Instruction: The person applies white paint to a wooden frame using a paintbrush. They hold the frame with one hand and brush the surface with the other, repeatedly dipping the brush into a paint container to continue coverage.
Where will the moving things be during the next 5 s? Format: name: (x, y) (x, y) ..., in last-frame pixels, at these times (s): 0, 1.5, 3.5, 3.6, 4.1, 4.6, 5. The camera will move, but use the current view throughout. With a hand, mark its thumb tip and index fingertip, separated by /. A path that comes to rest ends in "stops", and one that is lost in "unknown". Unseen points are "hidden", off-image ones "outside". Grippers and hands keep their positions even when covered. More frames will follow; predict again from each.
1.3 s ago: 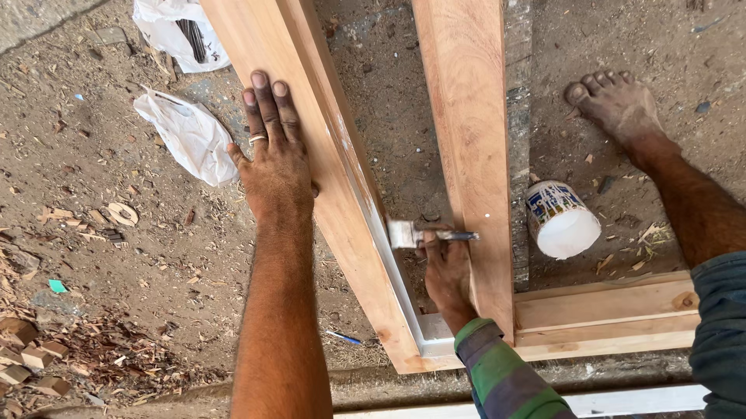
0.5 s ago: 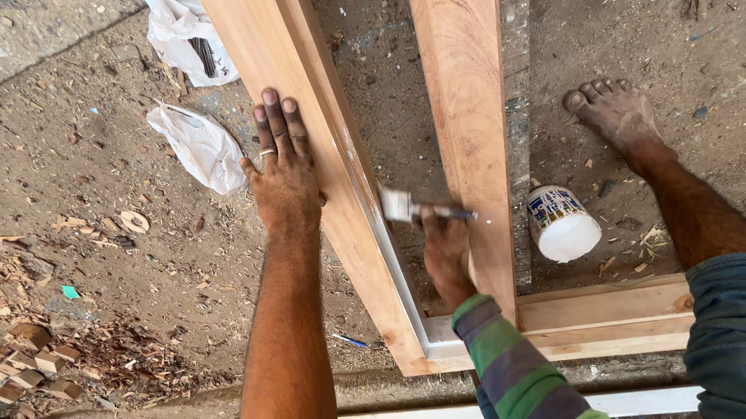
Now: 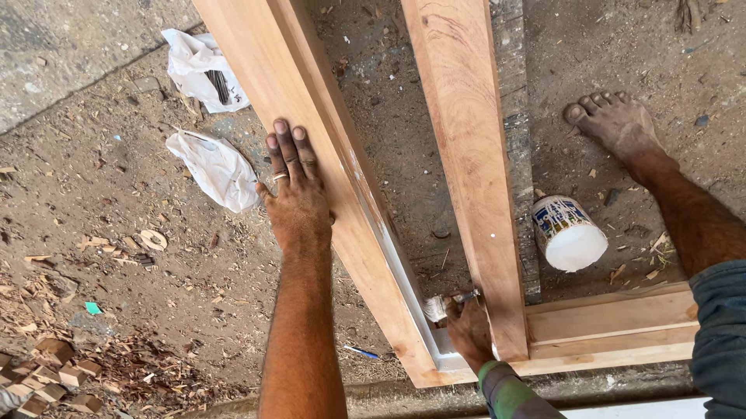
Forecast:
paintbrush: (450, 303) (429, 252) (413, 207) (399, 135) (506, 291) (597, 239) (601, 234)
left hand: (337, 218)/(294, 130) (339, 222)/(297, 136) (341, 214)/(301, 127) (340, 215)/(303, 129) (350, 211)/(306, 124) (346, 208)/(304, 119) (354, 210)/(307, 122)
right hand: (620, 138)/(581, 108) (603, 166)/(596, 87) (415, 205)/(417, 211) (405, 147)/(405, 149) (519, 280)/(516, 279) (624, 157)/(659, 98) (622, 144)/(652, 97)

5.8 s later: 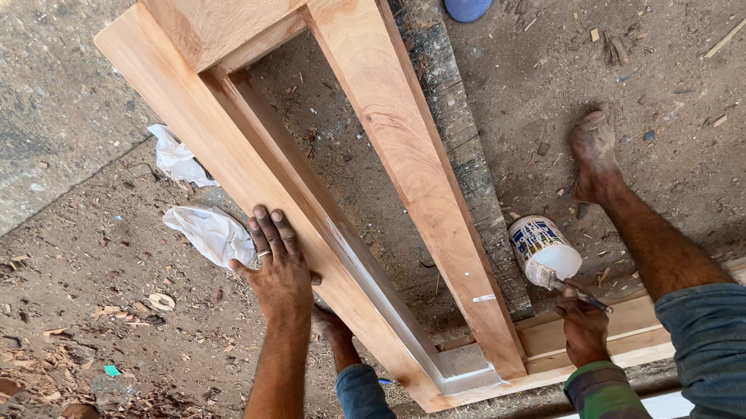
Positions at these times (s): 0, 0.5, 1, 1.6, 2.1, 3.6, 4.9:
paintbrush: (564, 287) (578, 292) (293, 100) (223, 91) (295, 186) (251, 81) (423, 312)
left hand: (324, 278)/(273, 213) (286, 242)/(250, 188) (197, 180)/(118, 56) (166, 147)/(131, 57) (167, 143)/(129, 52) (194, 163)/(127, 52) (199, 172)/(128, 52)
right hand: (589, 219)/(588, 223) (602, 289)/(578, 284) (302, 103)/(303, 101) (215, 106)/(228, 93) (289, 199)/(293, 183) (247, 98)/(264, 93) (566, 175)/(565, 98)

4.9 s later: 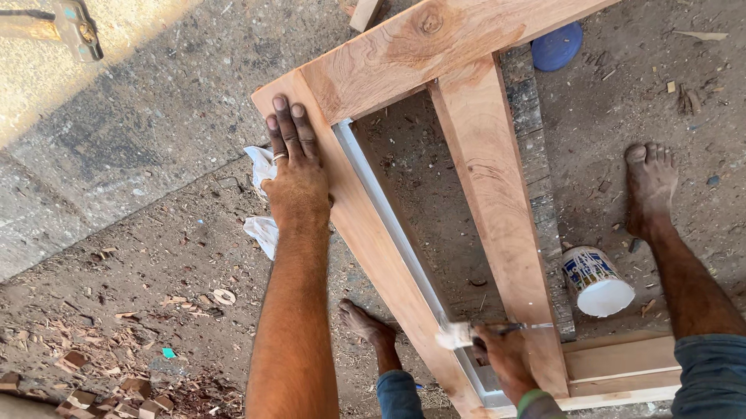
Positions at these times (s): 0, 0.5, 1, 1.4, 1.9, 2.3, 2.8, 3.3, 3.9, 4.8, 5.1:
paintbrush: (483, 333) (453, 236) (508, 322) (623, 333) (608, 316) (618, 317) (632, 330) (438, 152) (432, 221) (394, 142) (429, 212)
right hand: (639, 222)/(646, 150) (644, 217)/(639, 155) (641, 220)/(641, 156) (633, 224)/(642, 181) (633, 226)/(646, 198) (611, 253)/(614, 251) (646, 312)/(628, 309) (440, 152)/(441, 147) (435, 221)/(435, 220) (390, 142)/(398, 134) (430, 208)/(431, 202)

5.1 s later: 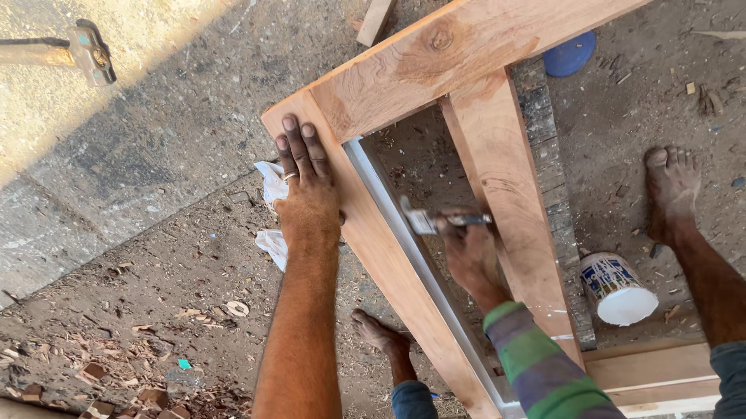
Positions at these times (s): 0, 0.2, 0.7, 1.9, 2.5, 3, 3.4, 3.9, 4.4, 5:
paintbrush: (443, 221) (469, 266) (426, 171) (445, 222) (478, 293) (442, 195) (498, 315) (463, 267) (435, 210) (522, 363)
right hand: (443, 218)/(444, 212) (462, 254)/(467, 252) (430, 174)/(438, 173) (440, 214)/(442, 218) (478, 286)/(485, 288) (449, 206)/(447, 204) (485, 300)/(500, 305) (558, 217)/(591, 171) (662, 223)/(658, 156) (667, 218)/(668, 145)

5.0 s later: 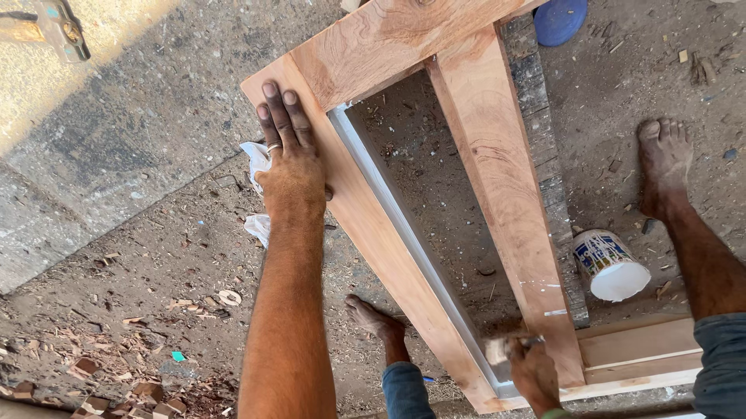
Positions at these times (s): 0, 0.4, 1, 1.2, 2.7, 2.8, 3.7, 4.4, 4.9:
paintbrush: (511, 345) (425, 125) (635, 318) (636, 307) (630, 285) (640, 291) (507, 299) (539, 340) (539, 332)
left hand: (332, 195)/(285, 92) (330, 195)/(286, 90) (335, 192)/(292, 89) (331, 191)/(291, 88) (332, 205)/(288, 148) unknown
right hand: (653, 196)/(654, 123) (653, 199)/(652, 127) (644, 210)/(651, 144) (640, 210)/(653, 150) (613, 280)/(616, 276) (623, 293)/(620, 290) (509, 312)/(514, 293) (531, 355)/(530, 342) (549, 347)/(532, 334)

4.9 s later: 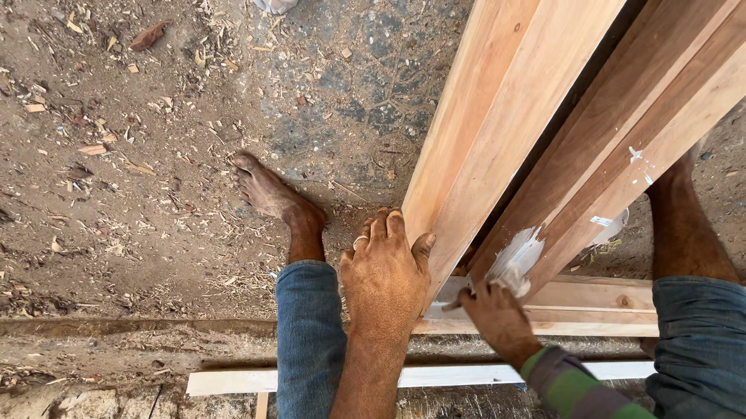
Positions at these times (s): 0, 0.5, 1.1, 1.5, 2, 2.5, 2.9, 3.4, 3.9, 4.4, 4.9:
paintbrush: (480, 292) (474, 275) (501, 278) (471, 300) hidden hidden hidden (477, 233) (460, 269) (444, 304) (457, 295)
right hand: (489, 310)/(471, 293) (474, 304)/(460, 285) (529, 282)/(502, 257) (461, 312)/(449, 295) (480, 263)/(482, 249) (463, 248)/(470, 240) (457, 262)/(460, 255) (482, 252)/(486, 234) (491, 231)/(493, 216) (455, 304)/(441, 294) (456, 291)/(453, 284)

